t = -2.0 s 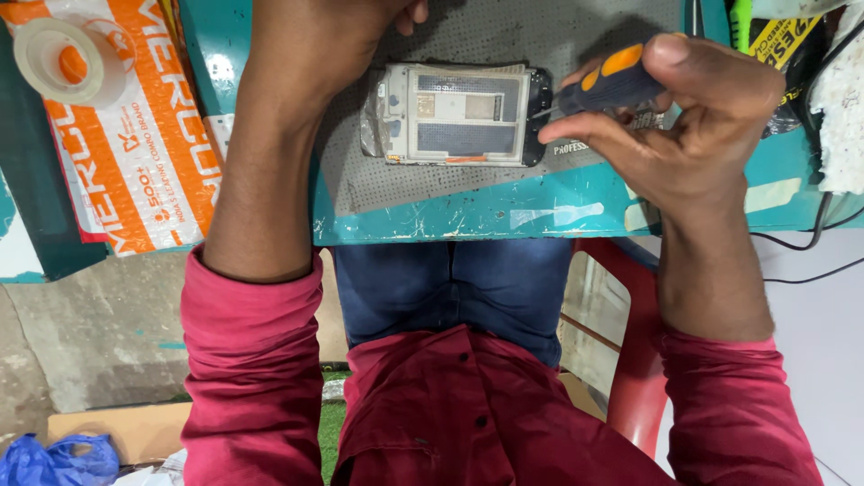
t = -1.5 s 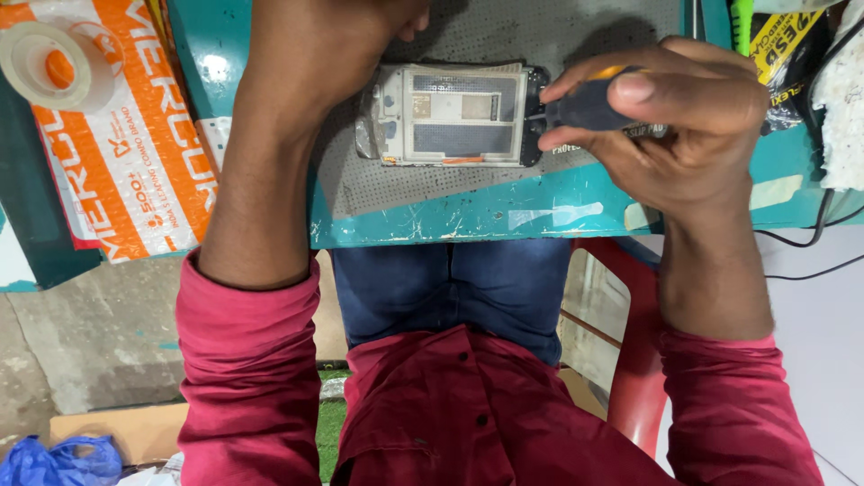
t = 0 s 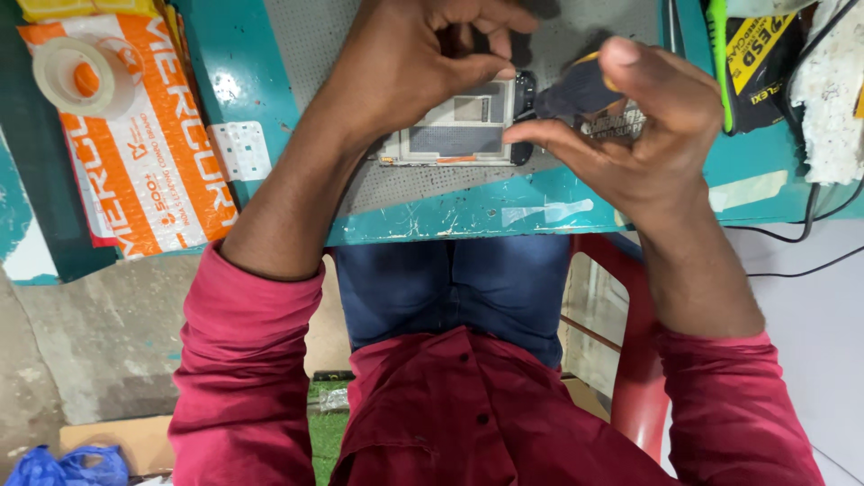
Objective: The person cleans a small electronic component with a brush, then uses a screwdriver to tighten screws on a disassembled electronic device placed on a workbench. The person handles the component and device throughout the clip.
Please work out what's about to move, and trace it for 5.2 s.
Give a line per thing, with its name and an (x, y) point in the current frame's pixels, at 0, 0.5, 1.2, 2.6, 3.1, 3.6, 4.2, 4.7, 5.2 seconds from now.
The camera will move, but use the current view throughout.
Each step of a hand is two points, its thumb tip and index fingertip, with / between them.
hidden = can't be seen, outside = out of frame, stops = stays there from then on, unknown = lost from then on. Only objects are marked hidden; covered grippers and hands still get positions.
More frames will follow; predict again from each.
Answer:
black and orange screwdriver: (572, 93) (563, 114) (640, 85) (662, 69) (657, 43) (635, 46) (628, 46) (615, 30) (612, 55)
left hand: (504, 67)/(522, 24) (509, 64)/(522, 24) (515, 76)/(541, 27) (531, 89)/(567, 20) (490, 63)/(564, 13) (477, 68)/(568, 12) (481, 66)/(576, 13) (483, 48)/outside (482, 64)/(530, 15)
right hand: (517, 146)/(600, 54) (525, 138)/(593, 97) (558, 114)/(699, 55) (585, 84)/(763, 45) (584, 70)/(755, 14) (564, 78)/(706, 15) (564, 74)/(700, 20) (568, 77)/outside (569, 89)/(674, 19)

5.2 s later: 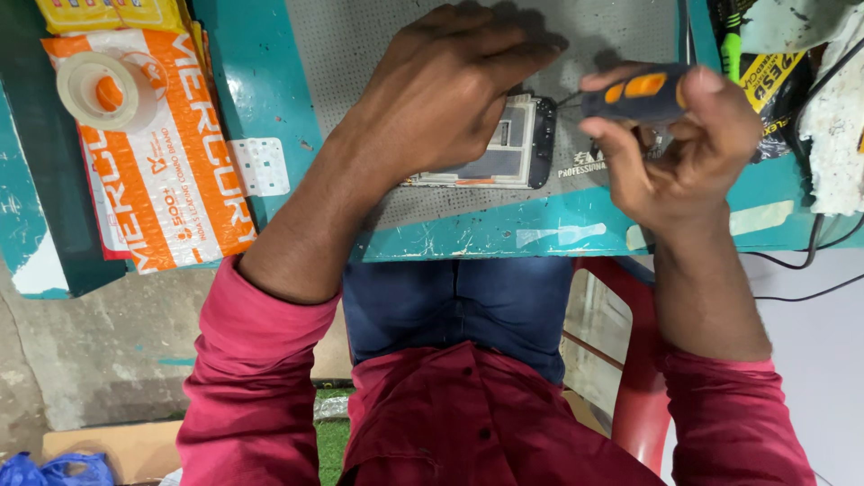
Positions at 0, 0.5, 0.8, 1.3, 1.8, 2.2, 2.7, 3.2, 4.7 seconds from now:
left hand: (497, 91)/(548, 47) (502, 105)/(545, 68) (508, 111)/(542, 72) (509, 112)/(542, 71) (507, 114)/(543, 72) (511, 114)/(540, 75) (512, 119)/(540, 78) (514, 116)/(539, 78) (487, 110)/(532, 78)
right hand: (583, 121)/(700, 73) (582, 128)/(699, 82) (580, 126)/(703, 64) (580, 117)/(702, 71) (575, 130)/(689, 71) (575, 123)/(687, 60) (576, 125)/(689, 76) (578, 129)/(691, 67) (577, 119)/(681, 46)

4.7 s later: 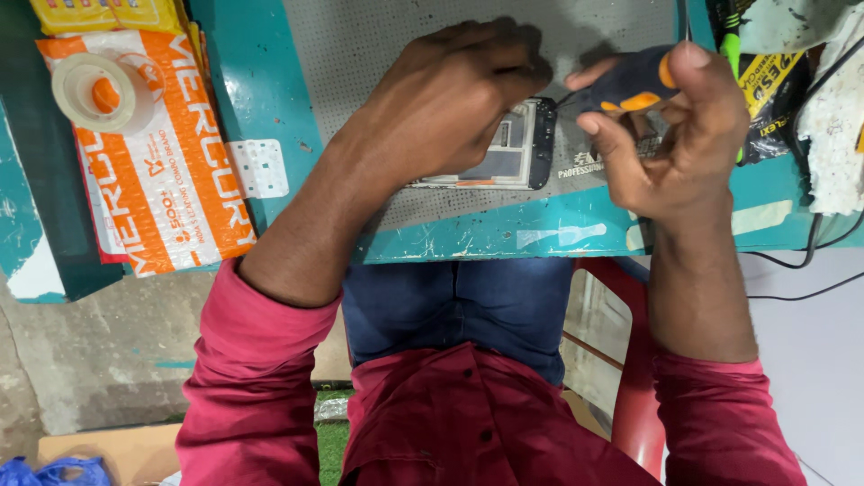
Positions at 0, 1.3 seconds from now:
black and orange screwdriver: (624, 85) (636, 99)
left hand: (489, 110)/(534, 78) (517, 120)/(517, 79)
right hand: (579, 120)/(685, 47) (609, 110)/(697, 72)

